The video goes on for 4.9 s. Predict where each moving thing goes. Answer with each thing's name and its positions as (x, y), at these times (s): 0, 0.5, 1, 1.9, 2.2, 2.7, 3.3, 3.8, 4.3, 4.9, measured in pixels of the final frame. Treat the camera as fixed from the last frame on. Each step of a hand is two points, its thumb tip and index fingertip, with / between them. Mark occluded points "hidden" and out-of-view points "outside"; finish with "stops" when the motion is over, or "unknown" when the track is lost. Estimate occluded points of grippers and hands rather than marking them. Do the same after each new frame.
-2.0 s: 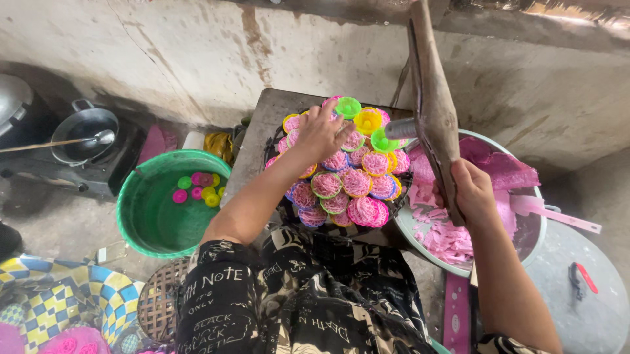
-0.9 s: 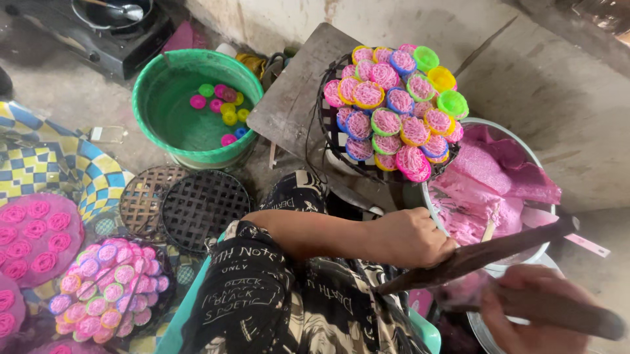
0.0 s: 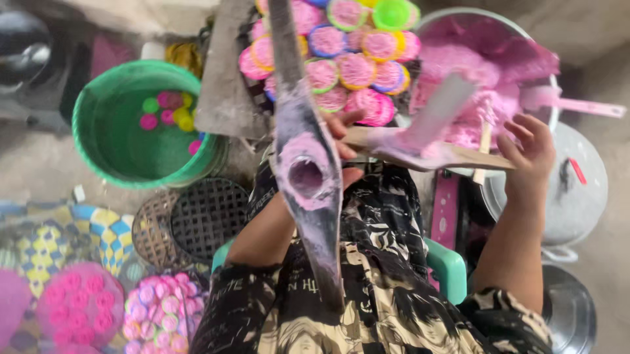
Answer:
wooden press half with metal barrel: (306, 175) (350, 189) (365, 180) (366, 149) (386, 154) (376, 137) (391, 146) (371, 136) (382, 145) (410, 142)
wooden press half with white plunger: (423, 149) (392, 161) (398, 156) (390, 169) (369, 123) (359, 179) (365, 187) (356, 179) (363, 195) (387, 183)
wooden-handled dough knife: (485, 143) (498, 134) (487, 104) (510, 137) (508, 151) (501, 187) (487, 182) (539, 162) (492, 159) (445, 149)
left hand: (334, 141)/(356, 131) (340, 136)/(363, 147) (379, 180)/(371, 141) (373, 163)/(371, 137) (388, 162)/(390, 137) (367, 139)/(367, 123) (388, 154)/(382, 131) (365, 141)/(361, 123) (380, 156)/(377, 133) (388, 141)/(390, 123)
right hand: (497, 141)/(514, 118) (492, 146)/(500, 143) (471, 105)/(468, 109) (509, 151)/(499, 140) (514, 155)/(506, 133) (470, 165)/(464, 151) (452, 165)/(446, 157) (530, 158)/(556, 138) (443, 168)/(452, 151) (458, 161)/(463, 144)

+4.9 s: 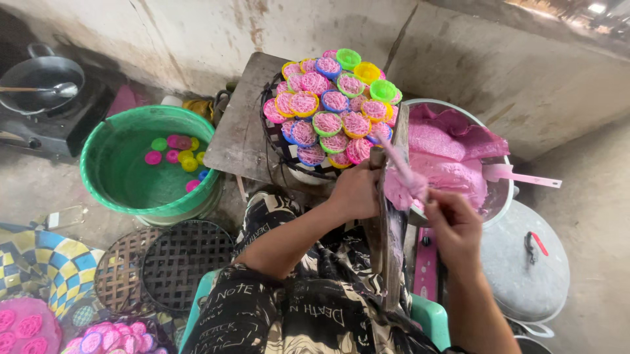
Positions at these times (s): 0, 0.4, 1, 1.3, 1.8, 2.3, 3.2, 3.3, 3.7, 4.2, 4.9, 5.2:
wooden press half with metal barrel: (395, 192) (386, 191) (368, 184) (370, 184) (355, 180) (292, 135) (160, 186) (159, 185) (130, 196) (75, 224) (93, 204) (123, 189)
wooden press half with white plunger: (374, 226) (375, 233) (376, 242) (378, 232) (370, 227) (323, 228) (222, 231) (220, 231) (201, 238) (170, 264) (188, 249) (208, 232)
wooden-handled dough knife: (423, 195) (439, 204) (424, 220) (446, 198) (444, 201) (417, 210) (433, 193) stops
woven tray stacked with colorful molds: (331, 111) (331, 111) (331, 111) (331, 111) (331, 111) (331, 111) (331, 111) (331, 111) (335, 117) (336, 131) (337, 138) (341, 137)
left hand: (377, 189)/(379, 175) (371, 188)/(371, 179) (366, 184)/(365, 172) (365, 191)/(364, 177) (361, 199)/(368, 173) (286, 167)/(296, 161) (169, 205)/(172, 192) (166, 206)/(169, 193) (141, 217)/(144, 207) (89, 247)/(91, 230) (116, 225)/(116, 210) (141, 209)/(138, 196)
right hand: (434, 208)/(438, 195) (438, 213)/(449, 208) (423, 230)/(431, 220) (440, 210)/(450, 201) (441, 213)/(446, 204) (411, 222)/(415, 209) (433, 207)/(442, 194) (417, 193)/(420, 183) (421, 159)/(385, 147) (410, 148)/(388, 134) (406, 175)/(388, 159) (404, 184)/(387, 166)

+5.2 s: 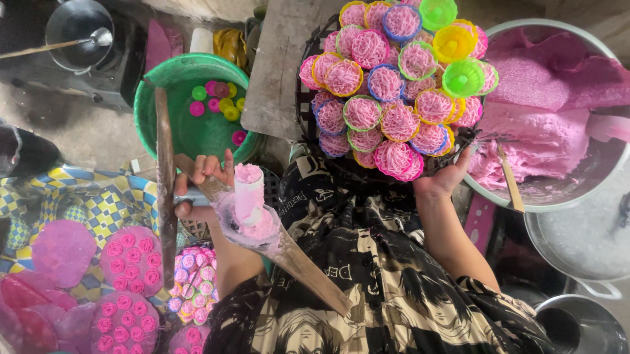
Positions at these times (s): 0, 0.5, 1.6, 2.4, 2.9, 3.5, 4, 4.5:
wooden press half with metal barrel: (165, 192) (183, 161) (430, 87) (473, 73) (550, 85) (490, 65) (491, 61) (551, 73)
wooden press half with white plunger: (251, 221) (273, 207) (573, 70) outside outside (580, 32) (568, 36) outside
left hand: (187, 208)/(180, 197) (204, 182)/(200, 168) (432, 105)/(440, 81) (438, 6)/outside outside outside outside outside
right hand: (472, 144)/(451, 119) (471, 159)/(439, 146) (499, 157)/outside outside/(504, 119) outside/(571, 127) outside/(546, 101) (614, 128)/(551, 96) outside/(584, 134)

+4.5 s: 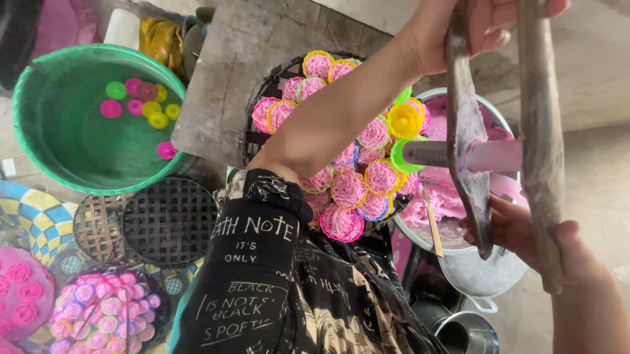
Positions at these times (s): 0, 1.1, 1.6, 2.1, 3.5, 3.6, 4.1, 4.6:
wooden press half with metal barrel: (464, 152) (435, 160) (439, 163) (437, 109) (425, 110) (424, 116) (433, 96) (452, 208)
wooden press half with white plunger: (539, 152) (474, 156) (477, 162) (479, 108) (452, 105) (451, 110) (462, 95) (487, 252)
left hand: outside/(529, 3) outside/(437, 26) outside/(447, 25) outside outside outside (437, 102)/(443, 65) (428, 215)/(434, 197)
right hand: (577, 223)/(481, 198) (498, 218)/(471, 207) (500, 225)/(474, 220) (506, 147)/(468, 172) (481, 147)/(466, 161) (479, 151)/(464, 171) (463, 159)/(437, 160) (467, 246)/(499, 242)

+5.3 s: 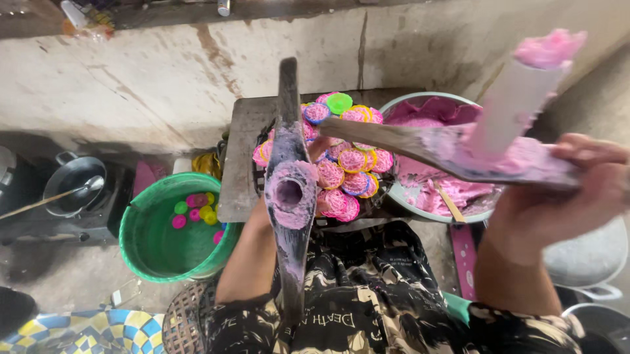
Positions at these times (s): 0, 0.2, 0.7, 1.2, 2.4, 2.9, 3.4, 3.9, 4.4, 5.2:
wooden press half with metal barrel: (290, 191) (219, 194) (158, 227) (227, 202) (267, 226) (397, 187) (406, 184) (398, 169) (407, 176) (409, 183)
wooden press half with white plunger: (487, 157) (354, 163) (270, 204) (331, 201) (363, 221) (376, 228) (386, 233) (390, 219) (391, 223) (389, 232)
wooden-handled dough knife: (446, 200) (447, 202) (449, 206) (511, 197) (462, 213) (516, 171) (490, 170) (528, 171) (484, 181) (483, 188)
left hand: (309, 187)/(310, 174) (256, 189)/(251, 183) (185, 231)/(182, 220) (260, 208)/(250, 192) (310, 230)/(304, 219) (393, 196)/(389, 175) (397, 192)/(394, 178) (385, 176)/(381, 165) (403, 185)/(398, 166) (395, 188)/(393, 180)
right hand: (568, 170)/(591, 154) (425, 195)/(441, 149) (449, 212)/(449, 211) (515, 198)/(516, 201) (461, 216)/(459, 213) (532, 183)/(515, 173) (465, 173)/(454, 158) (537, 181)/(543, 155) (459, 180)/(445, 170) (473, 195)/(452, 181)

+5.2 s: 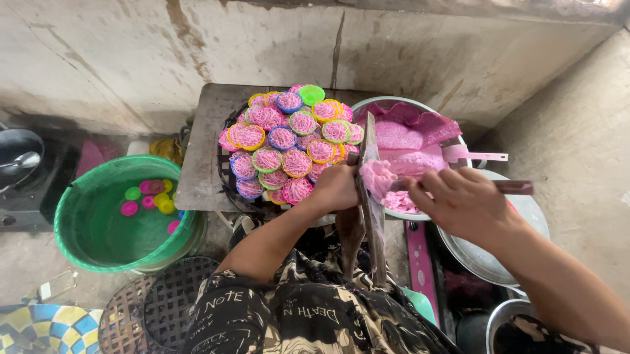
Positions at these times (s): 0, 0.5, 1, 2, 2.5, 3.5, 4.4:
wooden press half with metal barrel: (372, 182) (351, 166) (374, 175) (381, 153) (384, 163) (277, 124) (327, 144)
wooden press half with white plunger: (349, 228) (365, 225) (356, 226) (373, 213) (375, 237) (412, 173) (363, 122)
wooden-handled dough knife: (438, 186) (467, 172) (449, 169) (435, 165) (435, 162) hidden hidden
left hand: (359, 186)/(357, 178) (346, 173)/(346, 159) (362, 181)/(365, 170) (374, 153)/(371, 146) (379, 162)/(376, 154) (306, 162)/(322, 119) (324, 161)/(319, 147)
right hand: (429, 193)/(411, 178) (465, 177)/(469, 164) (415, 178)/(426, 169) (430, 169)/(440, 165) (434, 169)/(444, 162) (449, 200)/(379, 185) (348, 175)/(370, 101)

